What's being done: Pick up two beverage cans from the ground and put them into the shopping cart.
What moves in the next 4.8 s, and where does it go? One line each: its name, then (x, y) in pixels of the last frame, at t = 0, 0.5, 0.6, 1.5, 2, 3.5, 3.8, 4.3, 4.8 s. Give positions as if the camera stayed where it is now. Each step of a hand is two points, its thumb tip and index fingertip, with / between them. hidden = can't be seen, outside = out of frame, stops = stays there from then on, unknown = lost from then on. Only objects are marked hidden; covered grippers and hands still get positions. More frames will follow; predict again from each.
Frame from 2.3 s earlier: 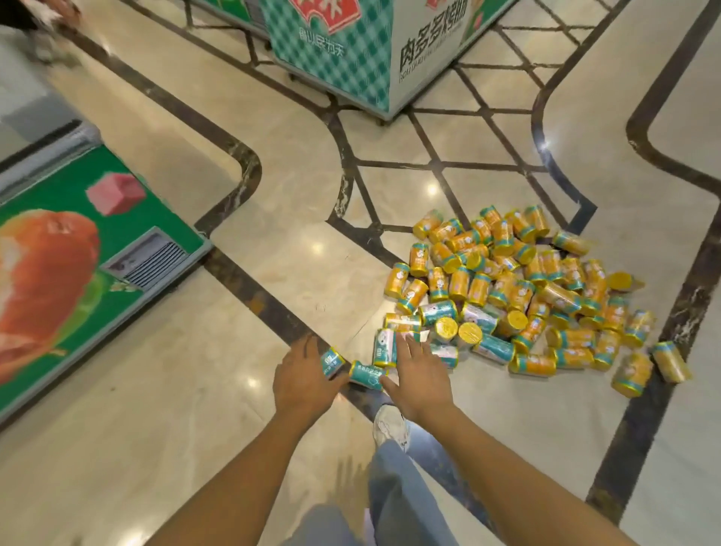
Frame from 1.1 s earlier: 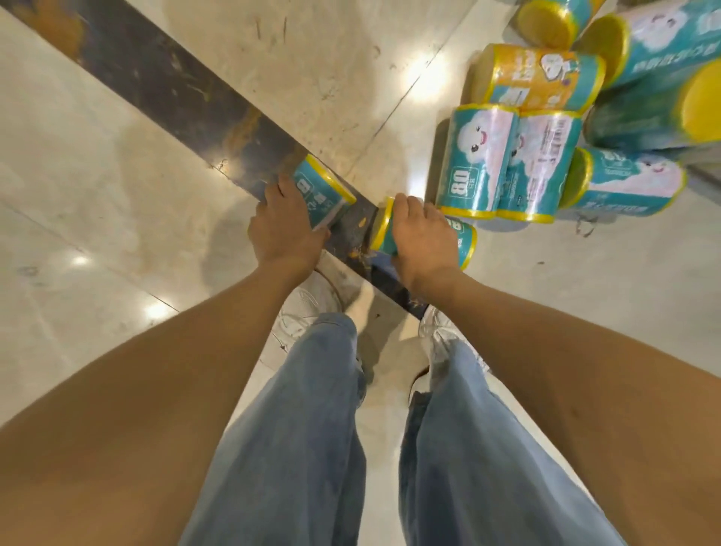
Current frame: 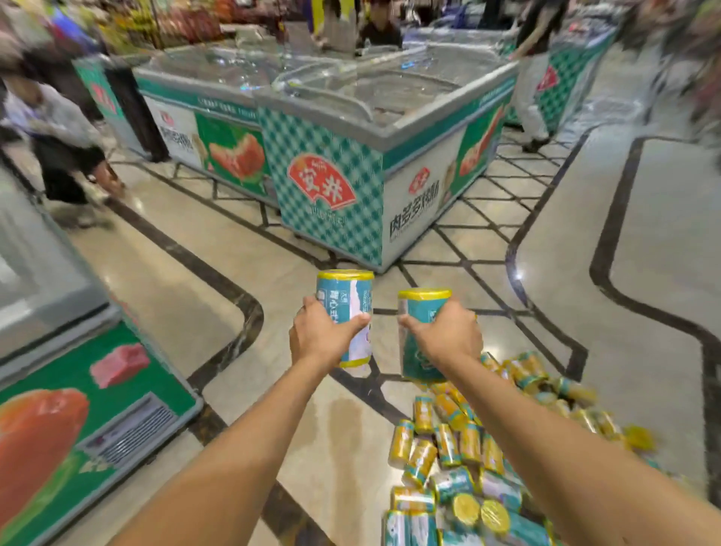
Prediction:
teal can with yellow lid: (346, 315) (503, 238) (582, 260) hidden hidden hidden hidden hidden hidden
teal can with yellow lid: (425, 334) (663, 282) outside hidden hidden hidden hidden hidden hidden
left hand: (367, 311)/(326, 305) (549, 237)/(488, 212) (632, 264)/(559, 226) unknown
right hand: (399, 309)/(438, 308) (626, 222)/(701, 250) outside unknown

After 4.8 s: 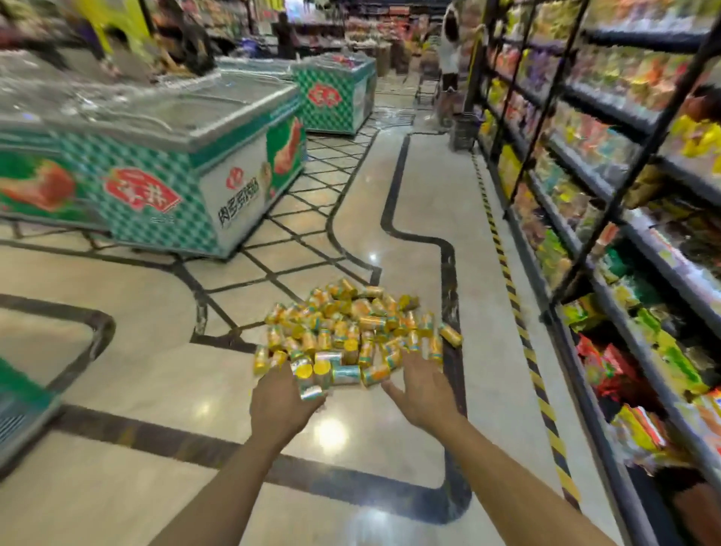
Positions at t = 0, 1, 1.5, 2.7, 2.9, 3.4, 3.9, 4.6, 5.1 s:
teal can with yellow lid: hidden (263, 395) (263, 395) (254, 385) (248, 343) (238, 209) (282, 165) (479, 342) hidden
teal can with yellow lid: hidden (304, 391) (304, 391) (283, 371) (274, 334) (272, 208) (314, 167) (508, 422) hidden
left hand: (327, 395)/(293, 375) (260, 315)/(231, 306) (269, 373)/(247, 369) (263, 380)/(240, 379) (258, 340)/(234, 338) (249, 209)/(221, 199) (298, 170)/(283, 150) (516, 373)/(528, 295) unknown
right hand: (383, 375)/(401, 347) (281, 316)/(287, 302) (292, 363)/(297, 353) (282, 378)/(291, 366) (268, 337)/(283, 331) (263, 203)/(277, 209) (312, 155)/(330, 169) (546, 387)/(570, 456) unknown

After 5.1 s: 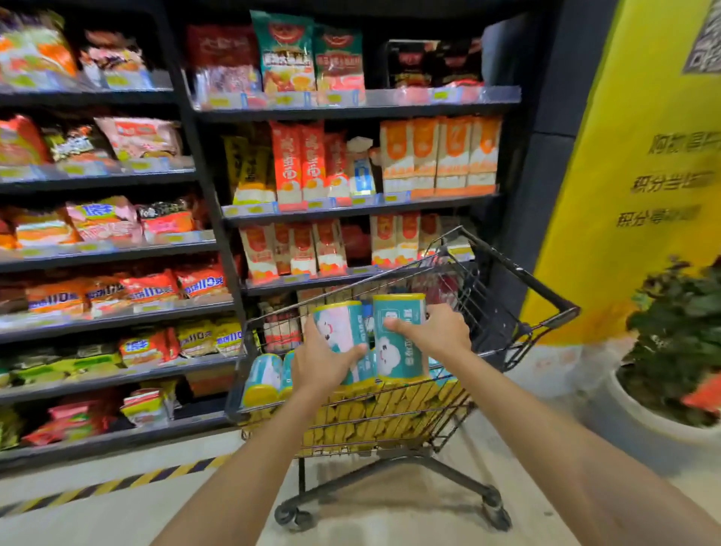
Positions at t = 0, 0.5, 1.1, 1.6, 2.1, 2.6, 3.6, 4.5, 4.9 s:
teal can with yellow lid: (344, 341) (409, 314) (421, 348) (427, 347) stops
teal can with yellow lid: (400, 337) (445, 316) (450, 349) (457, 345) stops
left hand: (371, 338)/(318, 312) (422, 309)/(384, 294) (434, 340)/(403, 341) (439, 343)/(409, 344) (390, 318)/(349, 310) (297, 532)/outside unknown
right hand: (386, 314)/(409, 326) (433, 299)/(453, 312) (433, 332)/(453, 346) (446, 329)/(460, 330) (401, 303)/(400, 291) (299, 459)/(269, 428) outside outside outside

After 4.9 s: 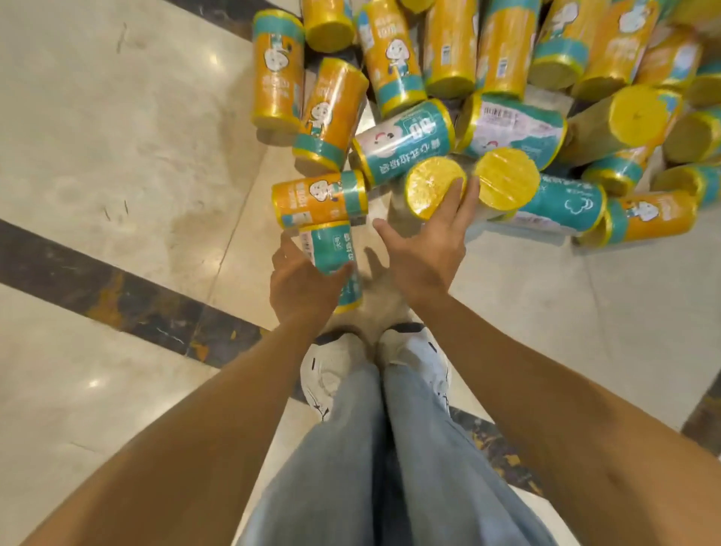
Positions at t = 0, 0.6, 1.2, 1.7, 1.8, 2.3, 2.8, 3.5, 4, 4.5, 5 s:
teal can with yellow lid: (431, 191) (419, 184) hidden hidden hidden hidden hidden hidden hidden hidden hidden
left hand: (350, 259)/(288, 233) (354, 243)/(294, 228) unknown
right hand: (380, 212)/(461, 175) (406, 173)/(472, 136) unknown

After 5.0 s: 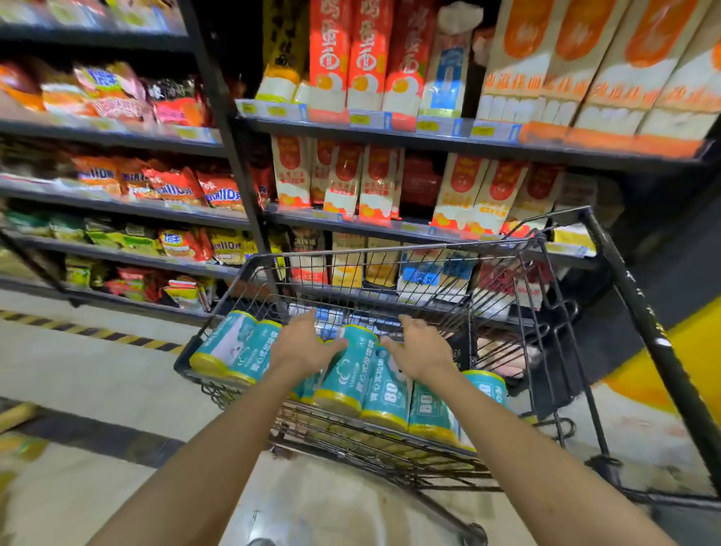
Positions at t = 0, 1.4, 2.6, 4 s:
left hand: (348, 334)/(310, 301) outside outside outside
right hand: (382, 333)/(402, 314) outside outside outside

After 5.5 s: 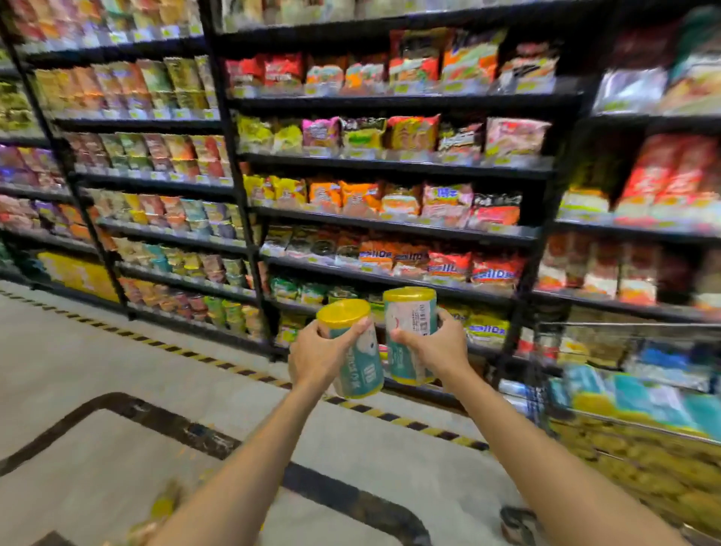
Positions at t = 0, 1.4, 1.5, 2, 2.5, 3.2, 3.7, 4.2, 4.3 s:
teal can with yellow lid: (351, 347) (671, 384) (664, 386) (658, 390) (665, 387) hidden hidden hidden hidden
teal can with yellow lid: (411, 334) (716, 397) (711, 398) (703, 398) (716, 402) hidden hidden hidden hidden
left hand: (374, 316)/(346, 341) (690, 357)/(653, 371) (689, 353)/(644, 375) (682, 361)/(632, 380) (661, 353)/(633, 361) (603, 419)/(542, 403) outside outside outside
right hand: (402, 332)/(424, 317) (698, 376)/outside (691, 375)/outside (688, 374)/outside (689, 358)/(708, 352) (616, 390)/(581, 343) (488, 537)/(437, 471) outside outside

